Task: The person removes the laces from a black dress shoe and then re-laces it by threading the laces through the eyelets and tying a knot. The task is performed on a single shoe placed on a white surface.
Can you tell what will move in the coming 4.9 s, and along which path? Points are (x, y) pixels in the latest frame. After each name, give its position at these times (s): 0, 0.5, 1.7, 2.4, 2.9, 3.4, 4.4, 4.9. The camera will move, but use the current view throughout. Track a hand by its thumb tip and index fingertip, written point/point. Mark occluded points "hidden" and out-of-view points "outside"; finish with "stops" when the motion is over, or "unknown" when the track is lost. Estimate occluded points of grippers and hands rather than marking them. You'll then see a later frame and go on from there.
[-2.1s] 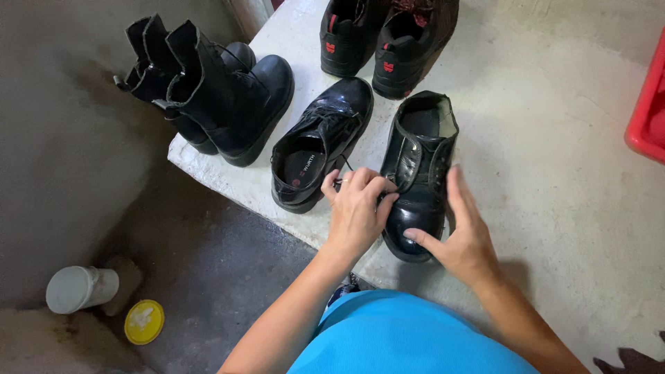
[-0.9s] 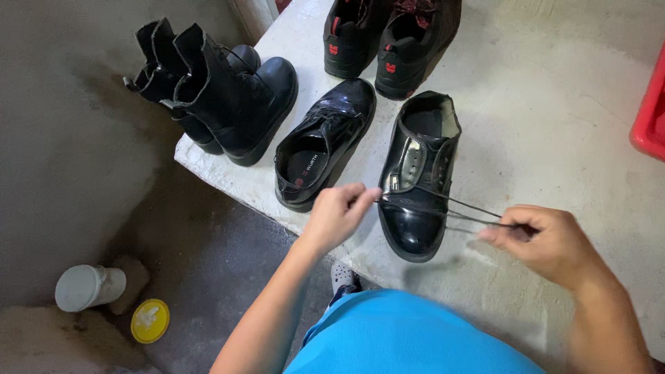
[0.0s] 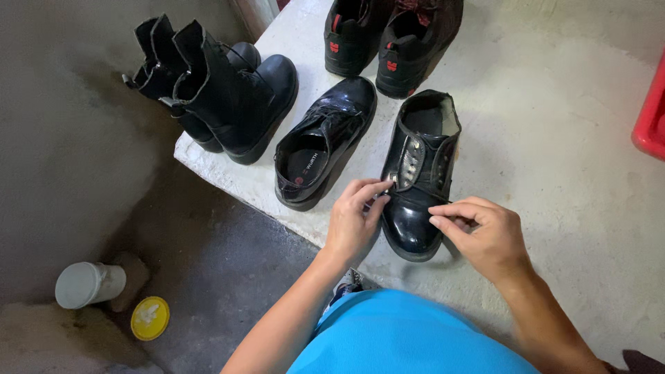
black shoelace: (418, 199) (418, 197) (434, 197) (433, 197) (433, 193) (437, 189) stops
left hand: (385, 199)/(389, 183) (387, 195)/(385, 186) (402, 199)/(409, 190) (400, 206)/(407, 197) (406, 195)/(413, 186) (428, 189)/(439, 176) (431, 188)/(433, 182) (434, 183)/(433, 178)
right hand: (435, 221)/(434, 209) (423, 224)/(425, 204) (448, 198)/(451, 199) (445, 194)/(453, 206) (443, 192)/(446, 199) (441, 192)/(441, 198) (441, 192)/(440, 195) (439, 193)/(441, 192)

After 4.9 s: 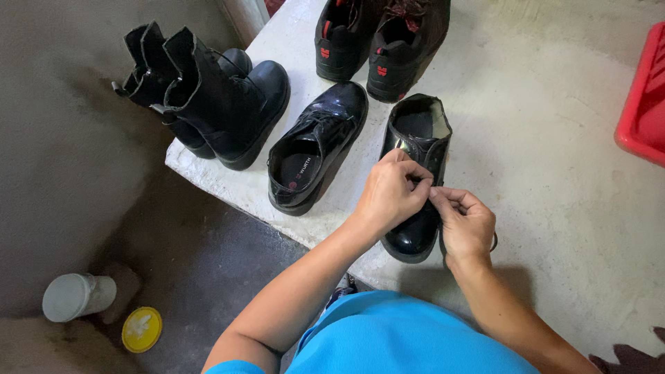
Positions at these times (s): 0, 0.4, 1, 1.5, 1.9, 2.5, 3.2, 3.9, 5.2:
black shoelace: (432, 189) (436, 186) (383, 168) (428, 187) (381, 153) (413, 182) (410, 176) (390, 182) (412, 204)
left hand: (429, 182)/(427, 177) (433, 178)/(424, 178) (291, 94)/(291, 97) (414, 186)/(409, 179) (335, 134)/(338, 135) (408, 190)/(400, 180) (398, 168)/(401, 160) (386, 183)/(387, 179) (388, 216)/(397, 206)
right hand: (434, 192)/(436, 191) (432, 190)/(441, 185) (429, 189)/(436, 184) (414, 206)/(437, 184) (412, 205)/(437, 180) (411, 206)/(438, 175) (412, 206)/(437, 175) (411, 206)/(435, 178) (436, 214)/(434, 204)

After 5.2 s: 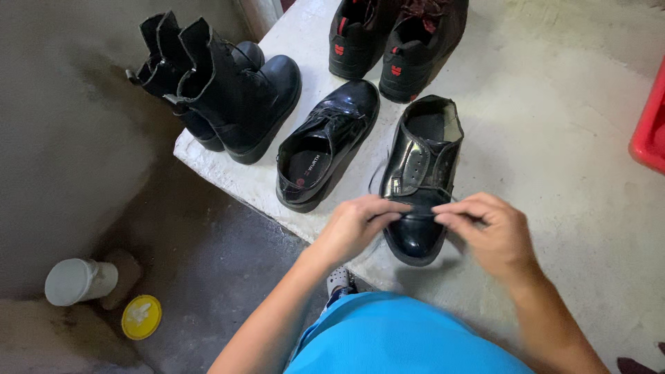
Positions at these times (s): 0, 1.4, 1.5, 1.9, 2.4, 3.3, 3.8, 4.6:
black shoelace: (420, 206) (437, 198) (439, 192) (447, 190) (433, 188) (432, 185) (428, 181) (422, 180)
left hand: (396, 217)/(405, 207) (389, 210)/(391, 201) (389, 212)/(391, 204) (415, 225)/(411, 218) (413, 198)/(405, 186) (412, 169)/(432, 165) (405, 166)/(431, 155) (402, 170)/(413, 152)
right hand: (444, 216)/(442, 206) (467, 215)/(470, 205) (463, 214)/(470, 193) (428, 231)/(428, 217) (442, 206)/(443, 200) (435, 187)/(441, 180) (433, 181)/(438, 174) (427, 177)/(429, 173)

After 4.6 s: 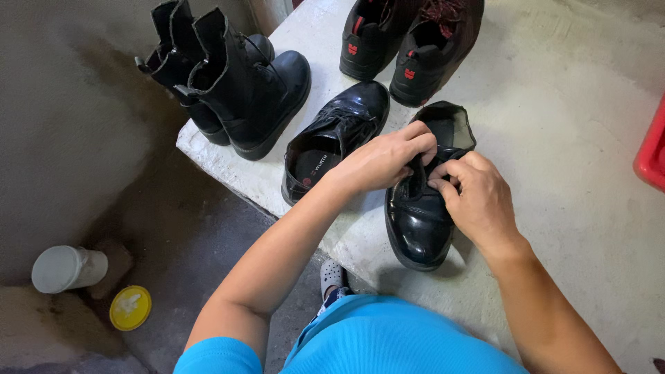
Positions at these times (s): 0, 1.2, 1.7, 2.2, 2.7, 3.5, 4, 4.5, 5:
black shoelace: (428, 185) (424, 186) (423, 187) (425, 186) (422, 182) (414, 184) (415, 184) (414, 186) (406, 183)
left hand: (409, 174)/(422, 157) (405, 194)/(411, 182) (404, 195)/(410, 182) (419, 195)/(418, 158) (406, 182)/(417, 168) (395, 177)/(397, 171) (402, 190)/(403, 175) (398, 179)/(397, 176) (373, 179)/(372, 164)
right hand: (434, 183)/(436, 179) (430, 181)/(434, 175) (430, 182)/(433, 176) (428, 182)/(434, 179) (429, 182)/(432, 177) (421, 180)/(425, 179) (425, 181)/(428, 176) (427, 192)/(447, 161) (413, 220)/(469, 162)

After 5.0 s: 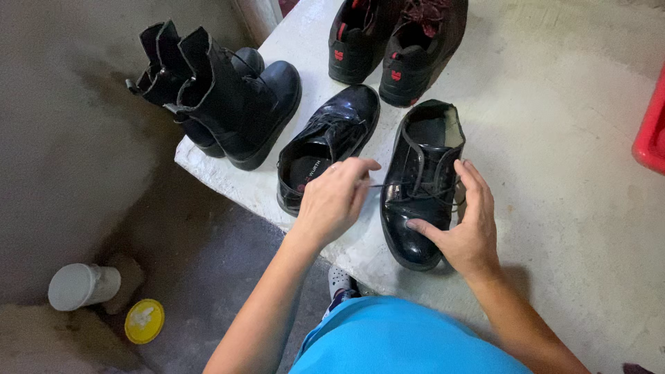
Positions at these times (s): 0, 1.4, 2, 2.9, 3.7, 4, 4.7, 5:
black shoelace: (400, 187) (405, 188) (393, 191) (405, 190) (408, 190) (409, 190) (408, 189) (428, 192)
left hand: (367, 185)/(365, 170) (402, 189)/(401, 188) (390, 179)/(394, 176) (401, 192)/(399, 186) (392, 181)/(393, 180) (391, 183)/(390, 183) (393, 188)/(395, 171) (417, 198)/(418, 190)
right hand: (410, 224)/(462, 163) (409, 225)/(451, 164) (413, 224)/(452, 173) (437, 197)/(444, 191) (435, 199)/(444, 192) (436, 199)/(447, 193) stops

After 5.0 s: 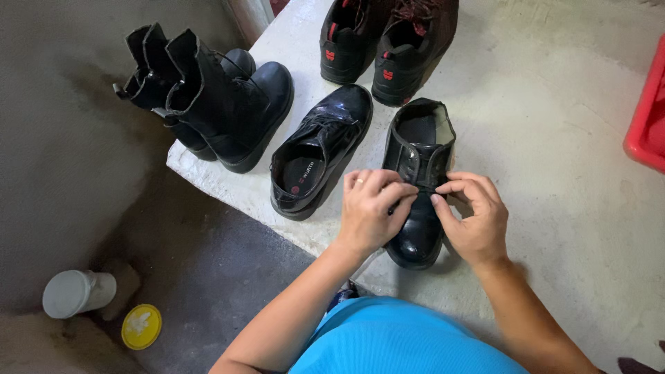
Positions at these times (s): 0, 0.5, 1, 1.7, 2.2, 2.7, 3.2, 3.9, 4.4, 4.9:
black shoelace: (423, 190) (426, 191) (406, 188) (407, 189) (410, 189) (409, 192) (413, 194) (420, 191) stops
left hand: (411, 197)/(412, 188) (422, 196)/(420, 191) (398, 184)/(396, 165) (396, 184)/(390, 178) (408, 187)/(404, 185) (401, 185)/(399, 184) (406, 187)/(405, 185) stops
right hand: (435, 197)/(442, 188) (435, 193)/(442, 187) (432, 193)/(442, 188) (431, 192)/(440, 188) (427, 202)/(446, 170) (420, 197)/(424, 188) (425, 196)/(430, 193) (440, 190)/(443, 183) (429, 191)/(438, 193) (435, 184)/(442, 182)

